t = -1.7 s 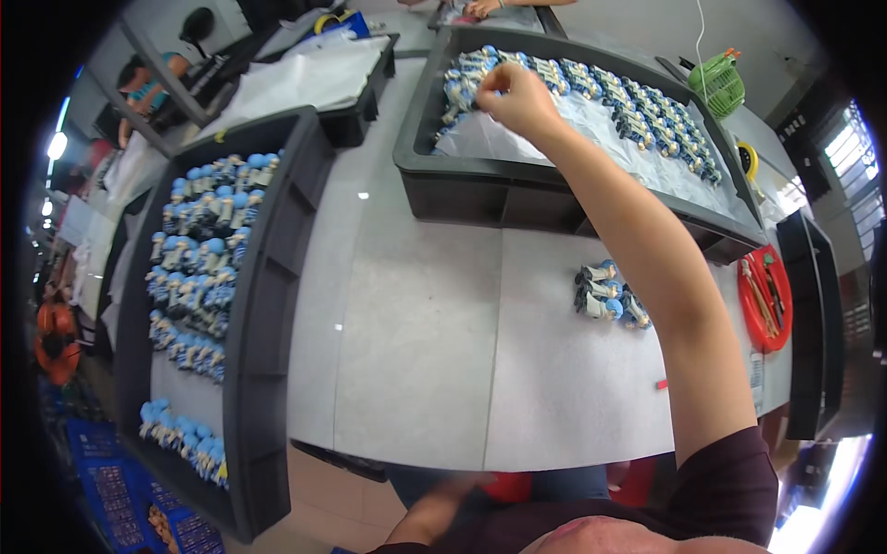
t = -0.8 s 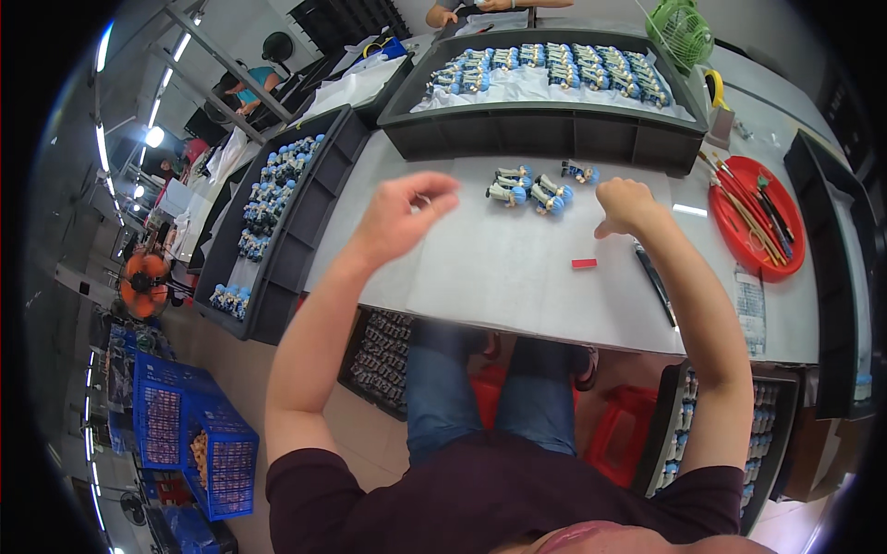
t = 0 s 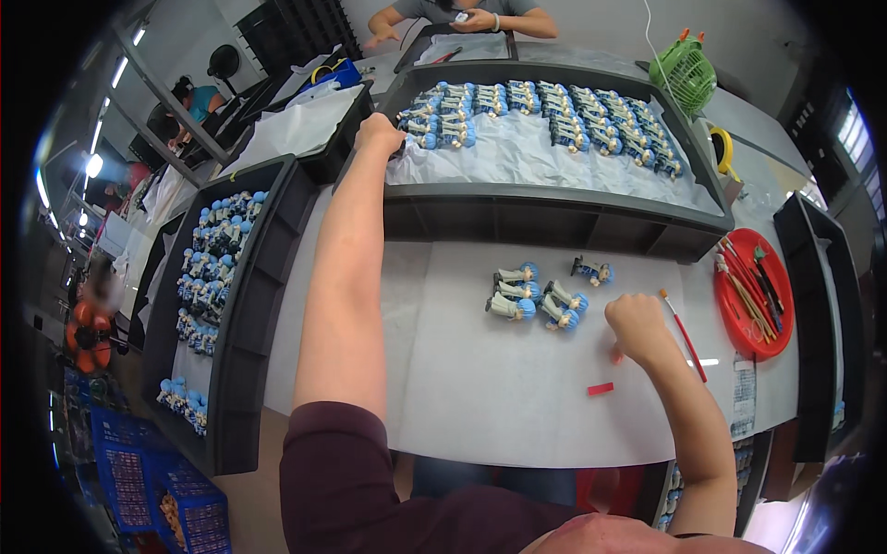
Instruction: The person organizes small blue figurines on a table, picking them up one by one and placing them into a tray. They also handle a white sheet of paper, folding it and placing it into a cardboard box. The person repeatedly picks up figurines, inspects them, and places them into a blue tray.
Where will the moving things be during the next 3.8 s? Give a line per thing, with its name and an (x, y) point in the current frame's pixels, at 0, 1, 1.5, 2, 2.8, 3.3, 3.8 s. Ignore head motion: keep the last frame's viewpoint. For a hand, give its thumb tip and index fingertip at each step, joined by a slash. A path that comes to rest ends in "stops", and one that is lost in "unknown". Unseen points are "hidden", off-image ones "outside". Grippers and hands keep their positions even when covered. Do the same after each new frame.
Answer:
blue-haired figurine: (396, 147) (500, 324) (512, 322) (520, 307) (518, 315) stops
left hand: (400, 134)/(390, 135) (497, 326)/(503, 316) (513, 344)/(527, 279) (522, 328)/(539, 271) (457, 140)/(435, 132) (458, 140)/(436, 139) (459, 140)/(440, 140)
right hand: (623, 356)/(622, 329) (627, 352)/(625, 314) (536, 326)/(576, 244) (574, 310)/(574, 250) (581, 154)/(561, 113) (585, 153)/(555, 108) (586, 153)/(552, 113)

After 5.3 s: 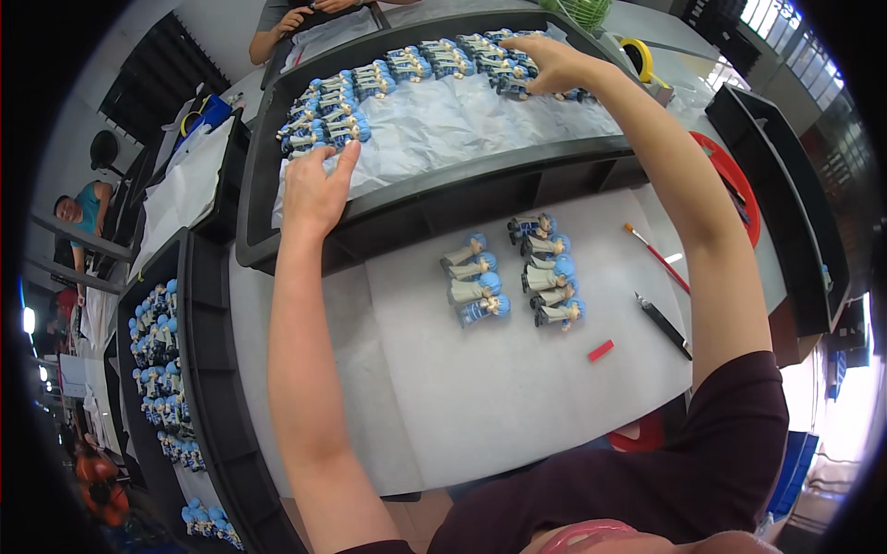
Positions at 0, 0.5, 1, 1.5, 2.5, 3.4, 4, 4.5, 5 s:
blue-haired figurine: hidden hidden hidden hidden hidden hidden (514, 99) (518, 76) (521, 60)
bunch of blue-haired figurines: (518, 76) (505, 78) (505, 77) (473, 227) (490, 343) stops
bunch of blue-haired figurines: hidden hidden hidden hidden (559, 77) (549, 62) (477, 256) (480, 289) (480, 289)
right hand: (531, 85)/(497, 45) (524, 94)/(465, 54) (525, 97)/(476, 65) (528, 269)/(456, 219) (564, 73)/(543, 38) (557, 74)/(513, 37) (507, 256)/(441, 229) (488, 101)/(468, 72) (532, 69)/(520, 53)

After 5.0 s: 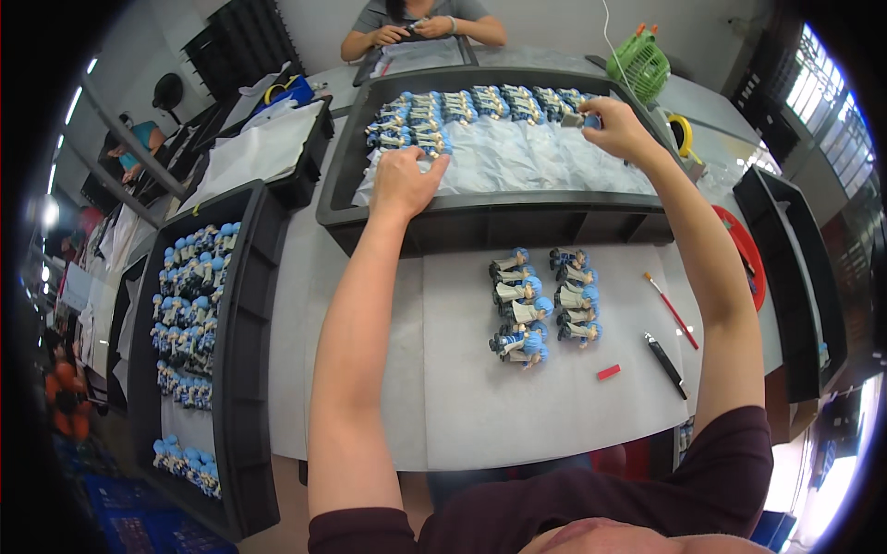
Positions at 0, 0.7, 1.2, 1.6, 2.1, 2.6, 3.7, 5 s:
blue-haired figurine: (582, 120) (603, 446) (595, 491) (550, 450) (523, 417) (512, 410) (532, 406) (532, 406)
right hand: (589, 129)/(582, 113) (612, 443)/(618, 401) (602, 487)/(608, 448) (552, 424)/(546, 402) (548, 399)/(541, 380) (535, 415)/(529, 393) (530, 423)/(550, 394) (553, 405)/(547, 391)

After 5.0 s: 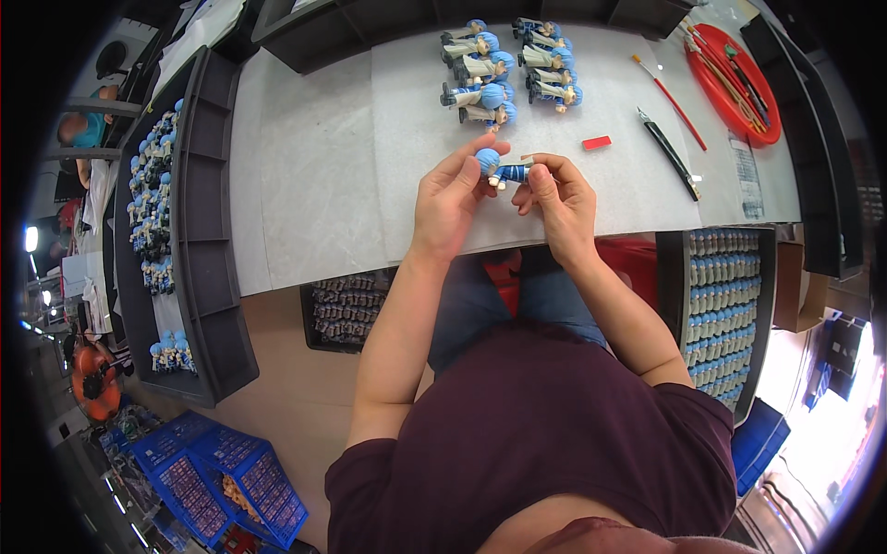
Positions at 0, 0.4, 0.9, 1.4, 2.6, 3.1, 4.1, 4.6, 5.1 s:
blue-haired figurine: (503, 169) (507, 165) (460, 169) (738, 279) (731, 412) (730, 403) hidden hidden hidden
left hand: (472, 154)/(490, 136) (472, 153)/(490, 144) (434, 159)/(460, 157) (448, 152)/(460, 167) (431, 142)/(443, 151) (428, 143)/(441, 149) (495, 186)/(495, 176) (515, 210)/(515, 193) (520, 120)/(522, 101)
right hand: (531, 169)/(525, 160) (542, 164)/(529, 153) (504, 195)/(516, 173) (735, 292)/(744, 293) (727, 410)/(725, 416) (731, 432)/(737, 430) (695, 372)/(722, 319) (645, 82)/(635, 6) (629, 11)/outside

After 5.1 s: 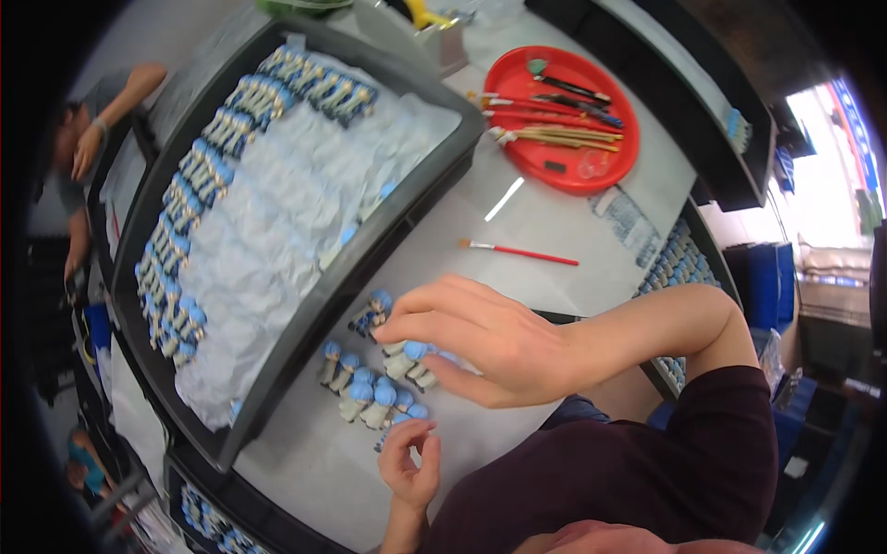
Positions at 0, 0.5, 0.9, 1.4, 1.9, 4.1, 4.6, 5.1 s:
white paper sheet: hidden (670, 53) (670, 53) (676, 61) (678, 53) (736, 357) (703, 309) (688, 310)
left hand: (434, 437)/(425, 427) (440, 412)/(431, 399) (491, 429)/(477, 419) (491, 391)/(479, 380) (487, 355)/(480, 342) (700, 323)/(713, 313) (659, 292)/(659, 269) (627, 279)/(629, 252)
right hand: (444, 365)/(400, 340) (696, 168)/(695, 141) (678, 121)/(685, 87) (676, 124)/(663, 96) (725, 84)/(720, 78) (712, 391)/(731, 374) (685, 389)/(698, 372) (683, 389)/(693, 371)

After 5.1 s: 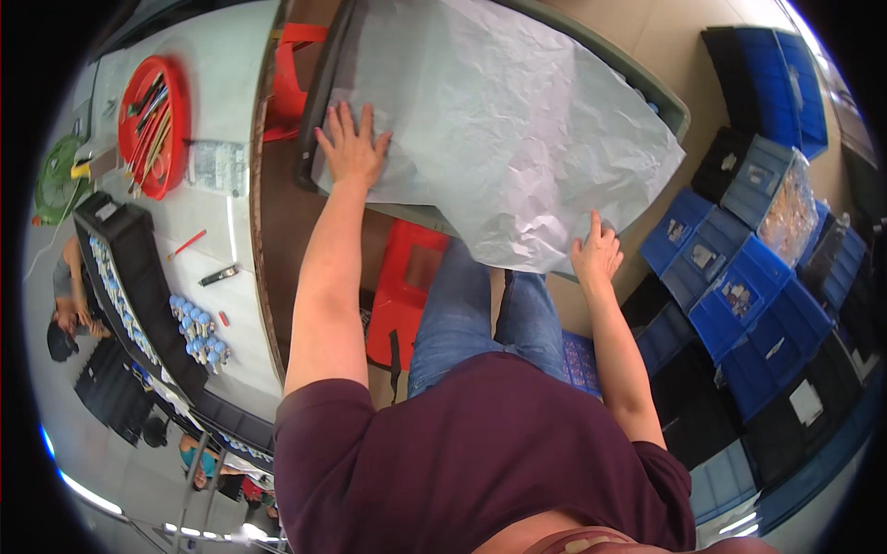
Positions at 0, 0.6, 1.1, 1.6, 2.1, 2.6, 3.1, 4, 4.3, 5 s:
white paper sheet: (499, 132) (499, 160) (527, 124) (487, 120) (497, 129) (503, 129) (509, 113) stops
left hand: (382, 132)/(363, 104) (376, 163)/(357, 125) (386, 118)/(370, 85) (410, 16)/outside (378, 96)/(356, 72) (347, 130)/(319, 123) (454, 180)/(427, 148) (625, 177)/(610, 147) (688, 86)/(686, 58) unknown
right hand: (578, 243)/(596, 212) (545, 233)/(582, 204) (594, 191)/(630, 173) (628, 115)/(657, 111) (611, 200)/(649, 189) (574, 219)/(602, 231) (623, 308)/(646, 293) (729, 239)/(729, 229) (770, 218)/(770, 211) (795, 139)/(793, 137)

